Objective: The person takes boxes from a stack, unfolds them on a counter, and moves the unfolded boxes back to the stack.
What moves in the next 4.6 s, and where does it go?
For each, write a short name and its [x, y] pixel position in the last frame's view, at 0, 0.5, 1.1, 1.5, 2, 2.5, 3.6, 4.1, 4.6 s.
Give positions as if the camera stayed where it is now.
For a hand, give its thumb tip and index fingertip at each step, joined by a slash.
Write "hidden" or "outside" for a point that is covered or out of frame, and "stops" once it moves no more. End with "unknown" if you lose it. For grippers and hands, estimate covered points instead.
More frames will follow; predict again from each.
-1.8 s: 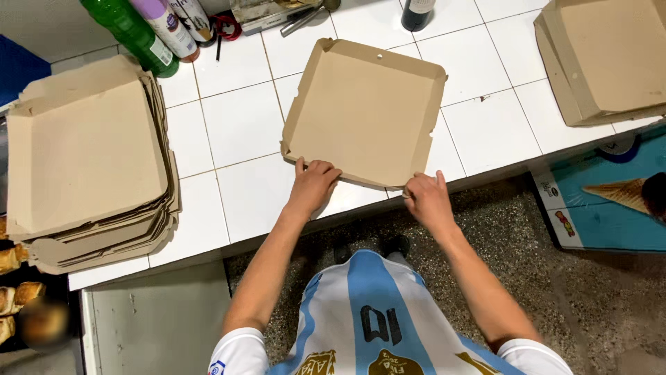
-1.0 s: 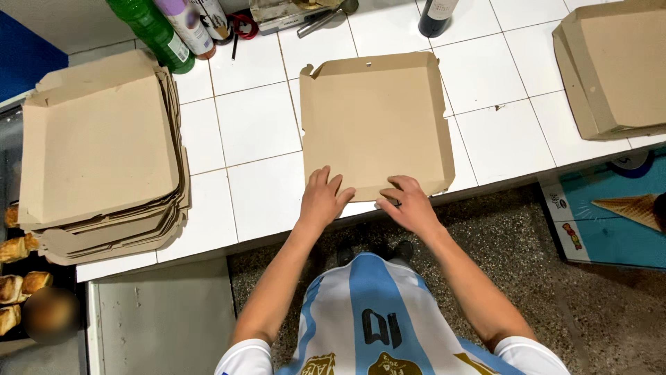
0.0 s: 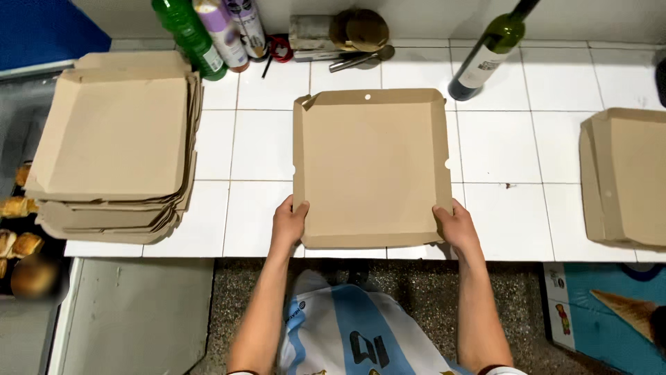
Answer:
brown cardboard pizza box half: [371, 169] [204, 154] [108, 129] [92, 131] [104, 134] [104, 134] [129, 142] stops
left hand: [307, 202]/[306, 194] [140, 215]/[125, 201] [57, 162]/[49, 144] [72, 155]/[58, 127] [99, 156]/[86, 128] [98, 155]/[84, 128] [362, 360]/[364, 344] outside/[442, 373] [552, 311]/[545, 307]
right hand: [433, 206]/[433, 197] [280, 189]/[301, 144] [161, 171]/[176, 149] [137, 166]/[152, 150] [119, 168]/[150, 136] [125, 170]/[152, 137] [376, 371]/[374, 371] unknown

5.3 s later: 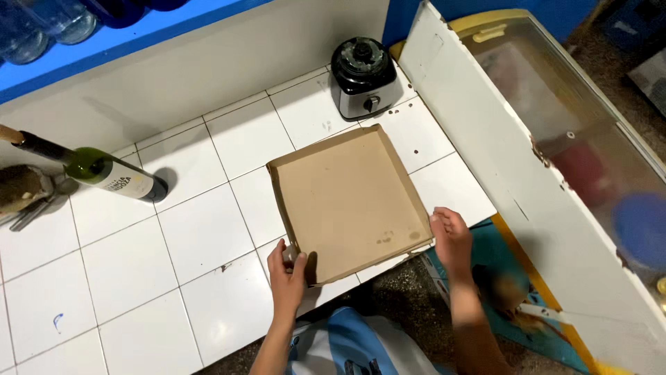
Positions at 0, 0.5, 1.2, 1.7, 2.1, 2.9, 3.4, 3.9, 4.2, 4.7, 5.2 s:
grease-stained cardboard pizza box half: [350, 203] [348, 205] [212, 297] [74, 369] outside outside outside outside outside outside outside
left hand: [302, 256]/[284, 240] [295, 252]/[286, 238] outside outside outside outside outside outside outside outside outside
right hand: [434, 218]/[434, 211] [419, 209]/[413, 198] [297, 288]/[294, 270] [154, 360]/[160, 341] outside/[85, 352] outside outside outside outside outside outside/[77, 373]

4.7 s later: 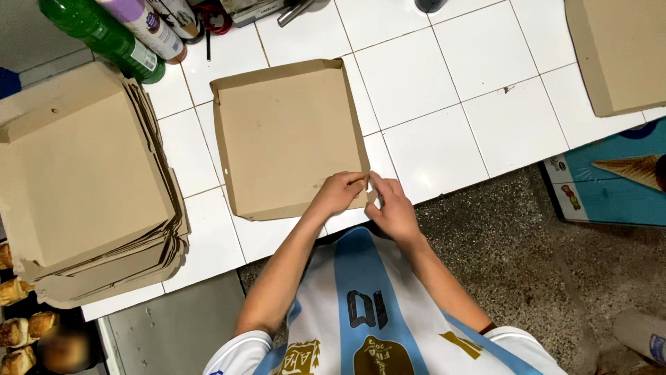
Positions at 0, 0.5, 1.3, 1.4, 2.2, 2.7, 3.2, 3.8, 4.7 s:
grease-stained cardboard pizza box half: [291, 139] [296, 137] [297, 120] [296, 122] [293, 120] [299, 119] [320, 122] [331, 119] [328, 121]
left hand: [363, 183]/[365, 177] [328, 194]/[339, 174] [285, 217]/[280, 217] [284, 218]/[279, 217] [272, 221]/[270, 220] [293, 199]/[297, 199] [273, 195]/[276, 185] [296, 205]/[296, 199] [290, 206]/[291, 206]
right hand: [371, 206]/[372, 174] [381, 186]/[381, 162] [295, 211]/[298, 209] [292, 210]/[294, 210] [301, 211]/[302, 209] [315, 205]/[324, 195] [369, 193]/[368, 189] [309, 203]/[309, 201] [306, 202]/[306, 199]

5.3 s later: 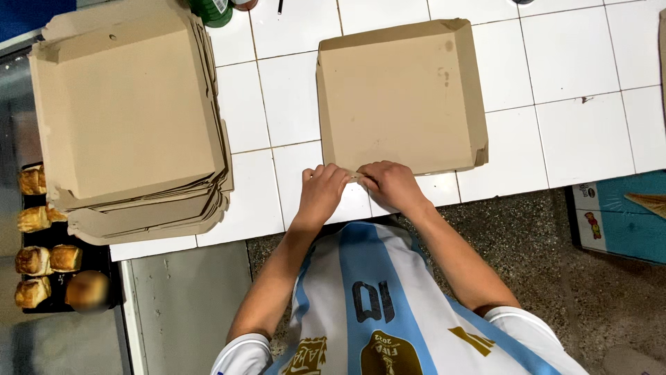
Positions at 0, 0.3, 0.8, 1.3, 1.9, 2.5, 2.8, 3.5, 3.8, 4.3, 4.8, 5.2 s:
grease-stained cardboard pizza box half: [401, 99] [403, 102] [404, 102] [411, 95] [410, 90] [416, 88] [414, 86] [413, 89] stops
left hand: [349, 178]/[344, 181] [348, 178]/[345, 178] [346, 180]/[349, 179] [349, 197]/[350, 186] [389, 170]/[390, 167] [360, 173]/[357, 168] [364, 174]/[360, 172] [362, 174]/[364, 172] [361, 173]/[363, 172] [362, 177]/[361, 180] [366, 182]/[368, 181] [368, 186]/[367, 183]
right hand: [362, 181]/[360, 174] [363, 185]/[359, 183] [364, 184]/[358, 174] [387, 187]/[385, 185] [394, 192]/[396, 172] [391, 177]/[389, 167] [378, 166]/[384, 170] [374, 168]/[372, 162] [371, 175]/[367, 165] [373, 184]/[369, 167] [375, 179]/[375, 180] [375, 180]/[378, 186]

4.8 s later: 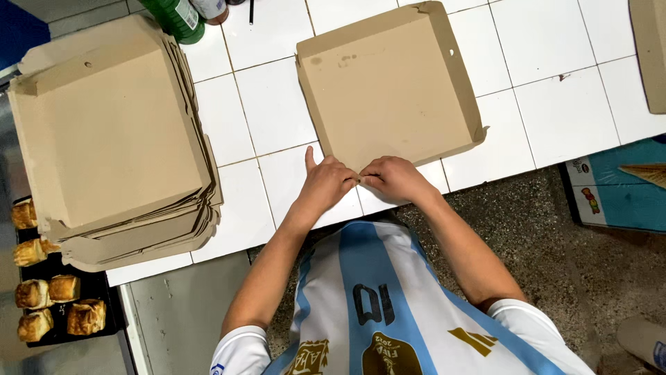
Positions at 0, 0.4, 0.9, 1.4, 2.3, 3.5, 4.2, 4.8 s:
grease-stained cardboard pizza box half: [389, 87] [387, 89] [385, 89] [387, 101] [399, 94] [120, 170] [66, 150] [58, 152]
left hand: [354, 183]/[356, 181] [357, 186]/[356, 184] [354, 187]/[353, 184] [351, 191]/[344, 195] [347, 157]/[309, 135] [87, 237]/[80, 229] [67, 197]/[36, 175] [78, 193]/[40, 172]
right hand: [362, 179]/[363, 180] [363, 180]/[367, 185] [365, 177]/[366, 180] [378, 189]/[379, 190] [443, 127]/[484, 93] [255, 165]/[262, 113] [201, 171]/[200, 136] [197, 178]/[203, 152]

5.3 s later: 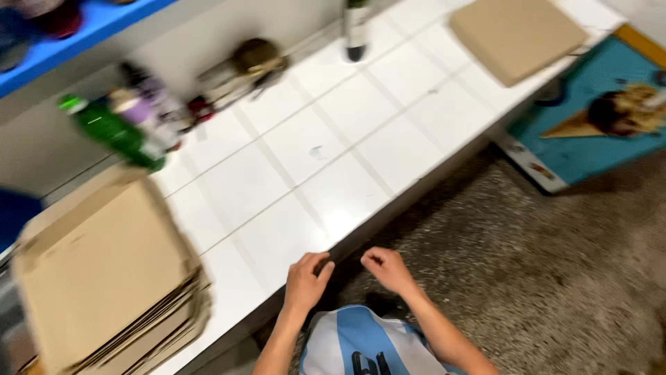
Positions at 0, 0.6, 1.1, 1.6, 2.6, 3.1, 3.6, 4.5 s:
plain cardboard pizza box lid: [517, 36] [517, 36] [517, 36] [499, 45] [513, 31] [517, 21] [475, 23] [413, 136]
left hand: [333, 263]/[330, 255] [480, 230]/[478, 226] [504, 105]/[490, 97] [498, 62]/[467, 68] [522, 34]/[491, 45] [526, 26]/[494, 31] [483, 58]/[465, 48] [379, 173]/[362, 162]
right hand: [363, 260]/[363, 261] [491, 246]/[510, 260] [550, 124]/[548, 136] [569, 20]/[571, 20] [587, 3]/outside [594, 4]/outside [558, 16]/[556, 2] [450, 87]/[445, 73]

